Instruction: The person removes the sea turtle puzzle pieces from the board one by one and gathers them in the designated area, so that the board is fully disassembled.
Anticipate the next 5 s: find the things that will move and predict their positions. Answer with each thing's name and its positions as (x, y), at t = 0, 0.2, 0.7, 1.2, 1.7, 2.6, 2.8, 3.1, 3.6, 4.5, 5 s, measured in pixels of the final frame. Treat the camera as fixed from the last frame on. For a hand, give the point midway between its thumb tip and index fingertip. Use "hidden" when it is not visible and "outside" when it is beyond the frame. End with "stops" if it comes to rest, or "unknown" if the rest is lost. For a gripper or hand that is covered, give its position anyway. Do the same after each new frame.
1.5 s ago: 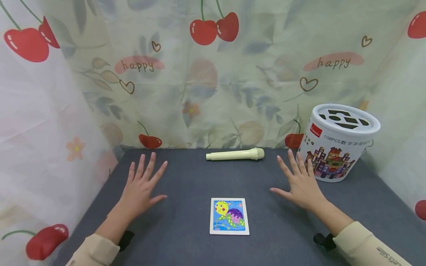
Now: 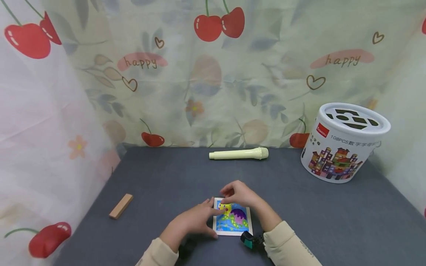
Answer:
blue and yellow corner puzzle piece: (222, 205) (222, 205) (222, 205) (222, 205) (222, 205) (222, 205) (222, 205) (222, 205) (233, 197) (258, 194) (261, 198)
right hand: (221, 195) (220, 200) (220, 201) (220, 201) (221, 200) (219, 200) (220, 199) (221, 197) (233, 192) (255, 189) (258, 192)

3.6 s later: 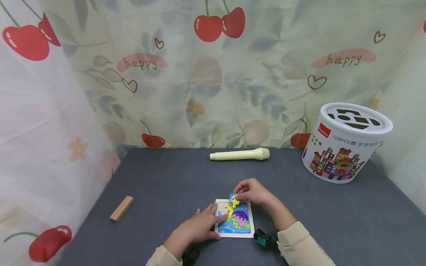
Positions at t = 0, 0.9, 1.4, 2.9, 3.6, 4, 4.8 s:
blue and yellow corner puzzle piece: (234, 199) (259, 196) (263, 200) stops
right hand: (234, 193) (257, 190) (260, 193) (260, 195) (257, 192) (242, 195) (230, 201)

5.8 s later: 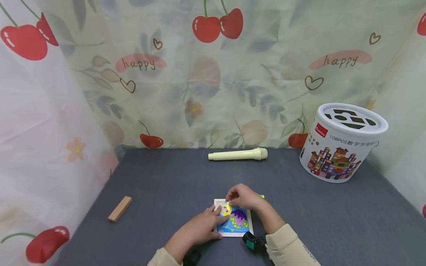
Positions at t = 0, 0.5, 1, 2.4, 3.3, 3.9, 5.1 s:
yellow and blue edge puzzle piece: (230, 207) (231, 205) (235, 204) (273, 199) stops
right hand: (228, 200) (232, 200) (237, 197) (272, 193) (271, 195) (271, 194) (238, 201)

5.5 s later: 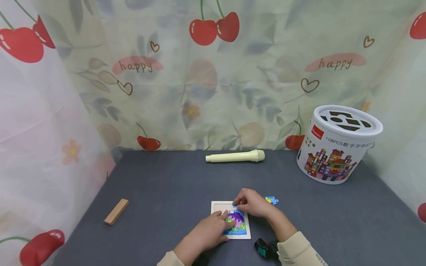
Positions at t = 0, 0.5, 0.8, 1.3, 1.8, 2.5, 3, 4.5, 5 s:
blue corner puzzle piece: (238, 208) (238, 208) (238, 207) (246, 206) (269, 201) (284, 200) stops
right hand: (234, 203) (234, 202) (236, 201) (244, 199) (265, 195) (280, 193) (280, 194) (279, 199) (279, 199)

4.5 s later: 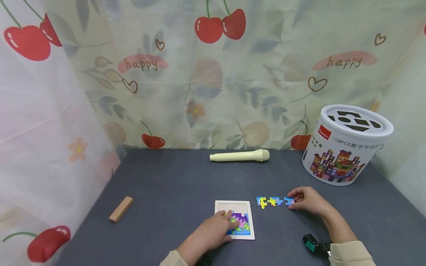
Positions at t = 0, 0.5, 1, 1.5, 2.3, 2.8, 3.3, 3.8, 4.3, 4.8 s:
right hand: (284, 199) (284, 199) (281, 196) (257, 193) (229, 205) (225, 213) (225, 214) (227, 212) (225, 211) (232, 210)

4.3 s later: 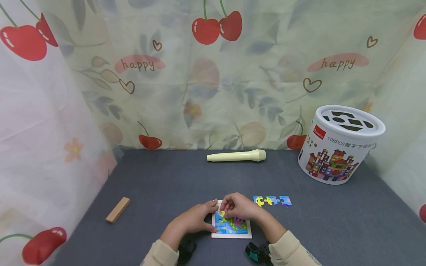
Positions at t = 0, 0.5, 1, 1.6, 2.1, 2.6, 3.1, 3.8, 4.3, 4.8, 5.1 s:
blue puzzle piece with turtle chin and flipper: (220, 216) (227, 214) (244, 213) (257, 213) (261, 213) stops
right hand: (223, 211) (229, 209) (245, 207) (257, 206) (260, 207) (261, 210) stops

